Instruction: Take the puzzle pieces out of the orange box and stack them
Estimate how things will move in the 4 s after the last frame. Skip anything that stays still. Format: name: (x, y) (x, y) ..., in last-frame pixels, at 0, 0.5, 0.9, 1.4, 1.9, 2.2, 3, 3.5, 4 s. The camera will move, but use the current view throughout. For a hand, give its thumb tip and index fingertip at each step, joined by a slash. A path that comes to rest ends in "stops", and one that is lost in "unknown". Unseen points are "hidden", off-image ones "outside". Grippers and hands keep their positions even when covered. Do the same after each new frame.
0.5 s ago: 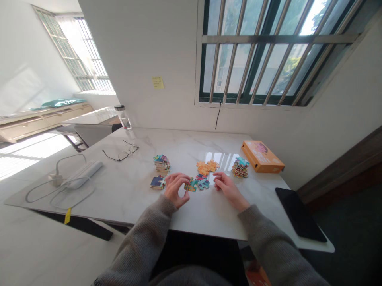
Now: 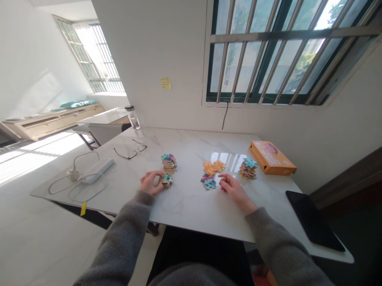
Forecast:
light blue patterned puzzle piece: (209, 184) (209, 184) (209, 184) (212, 184) (212, 182) (213, 185) (172, 182) (168, 178) (166, 180)
left hand: (160, 184)/(162, 178) (160, 184)/(163, 181) (183, 189)/(186, 187) (211, 189)/(211, 179) (213, 188)/(213, 176) (212, 190)/(216, 184) (169, 190)/(169, 187) (161, 184)/(161, 181) (162, 185)/(163, 182)
right hand: (221, 182)/(218, 178) (219, 185)/(214, 182) (217, 186)/(211, 178) (219, 184)/(214, 177) (216, 182)/(214, 176) (220, 179)/(217, 174) (220, 181)/(217, 175) (219, 183)/(215, 177) (216, 188)/(211, 182)

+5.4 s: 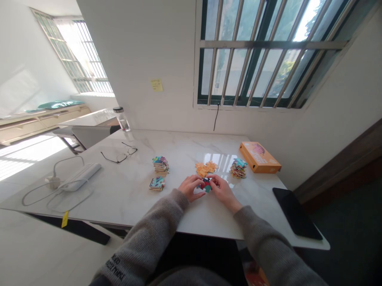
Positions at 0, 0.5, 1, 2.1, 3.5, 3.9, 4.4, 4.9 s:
teal and red puzzle piece: (205, 185) (204, 183) (204, 186) (159, 158) stops
left hand: (205, 193)/(204, 186) (205, 191)/(203, 184) (200, 193)/(205, 187) (155, 163)/(157, 159) (195, 186)/(201, 182) (198, 187)/(201, 181) (202, 190)/(207, 184) (204, 188)/(205, 181)

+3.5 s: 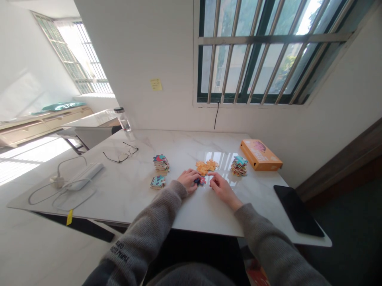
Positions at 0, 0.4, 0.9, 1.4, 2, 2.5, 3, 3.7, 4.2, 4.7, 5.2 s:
navy and red puzzle piece: (199, 180) (201, 179) (206, 180) (204, 179) (205, 183) (204, 181) (185, 170) (159, 156) stops
left hand: (195, 185)/(201, 181) (198, 185)/(201, 180) (202, 189)/(207, 182) (204, 187)/(205, 180) (203, 189)/(207, 184) (202, 187)/(204, 184) (181, 176)/(184, 173) (155, 160)/(156, 157) (155, 158)/(155, 156) (190, 177)/(193, 174) (197, 188)/(200, 180)

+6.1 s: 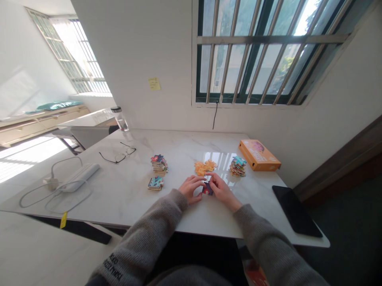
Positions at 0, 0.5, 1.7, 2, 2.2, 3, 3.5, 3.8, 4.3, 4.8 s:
navy puzzle piece with pink corner: (207, 188) (205, 184) (173, 165) (158, 157) stops
left hand: (200, 194)/(206, 189) (201, 188)/(202, 188) (168, 170)/(170, 165) (153, 161)/(154, 157) (153, 161)/(154, 158) (186, 172)/(188, 170) (201, 171)/(198, 164) (201, 173)/(199, 164) (201, 175)/(199, 165) (200, 174)/(198, 159)
right hand: (209, 182)/(205, 175) (208, 180)/(209, 176) (210, 181)/(207, 180) (210, 181)/(206, 179) (209, 182)/(206, 180) (211, 180)/(208, 177) (215, 176)/(210, 174) (211, 165)/(209, 162) (208, 167)/(205, 164) (207, 169)/(208, 160)

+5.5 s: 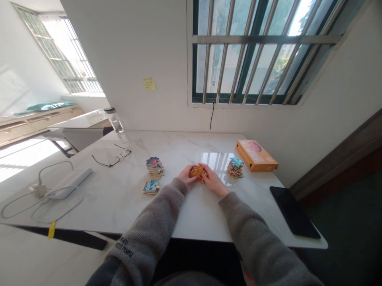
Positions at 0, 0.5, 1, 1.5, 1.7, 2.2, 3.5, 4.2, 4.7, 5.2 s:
bunch of orange-backed puzzle pieces: (198, 172) (197, 172) (200, 179) (203, 180) (201, 180) (201, 180) (202, 181) stops
left hand: (201, 178)/(197, 167) (200, 177)/(196, 169) (200, 185)/(199, 177) (200, 188)/(199, 180) (201, 186)/(199, 176) (199, 187)/(201, 170) (198, 188)/(199, 180) (200, 188)/(199, 181) (198, 185)/(200, 178) (198, 183)/(196, 176)
right hand: (203, 175)/(198, 164) (208, 176)/(204, 171) (210, 192)/(211, 185) (213, 175)/(214, 175) (208, 179)/(209, 179) (204, 186)/(201, 175) (205, 187)/(204, 178) (205, 186)/(205, 180) (206, 185)/(204, 178) (206, 183)/(204, 176)

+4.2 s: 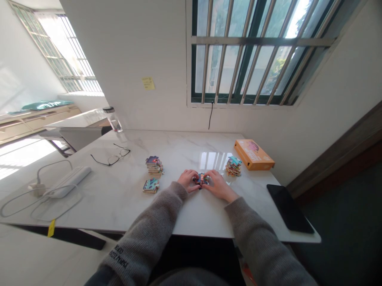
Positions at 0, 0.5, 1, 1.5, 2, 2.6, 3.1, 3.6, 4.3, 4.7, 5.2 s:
purple and teal puzzle piece: hidden (201, 178) (200, 176) (227, 158) (234, 160) (234, 160) (234, 160) hidden hidden hidden hidden
pink puzzle piece: hidden hidden hidden (201, 178) (201, 178) (201, 178) (201, 176) (234, 160) stops
left hand: (199, 186)/(198, 180) (197, 184)/(199, 176) (197, 181)/(195, 174) (196, 181)/(197, 174) (195, 181)/(198, 175) (194, 182)/(196, 178) (196, 181)/(198, 176) (195, 179)/(198, 176) (196, 180)/(198, 177) (199, 183)/(199, 178) (199, 184)/(200, 179)
right hand: (203, 184)/(204, 178) (205, 183)/(203, 176) (205, 181)/(203, 174) (226, 164)/(227, 160) (235, 163)/(235, 161) (214, 175)/(211, 170) (205, 181)/(203, 175) (233, 163)/(236, 160) (235, 162)/(236, 160) (207, 179)/(203, 174) (206, 183)/(202, 178)

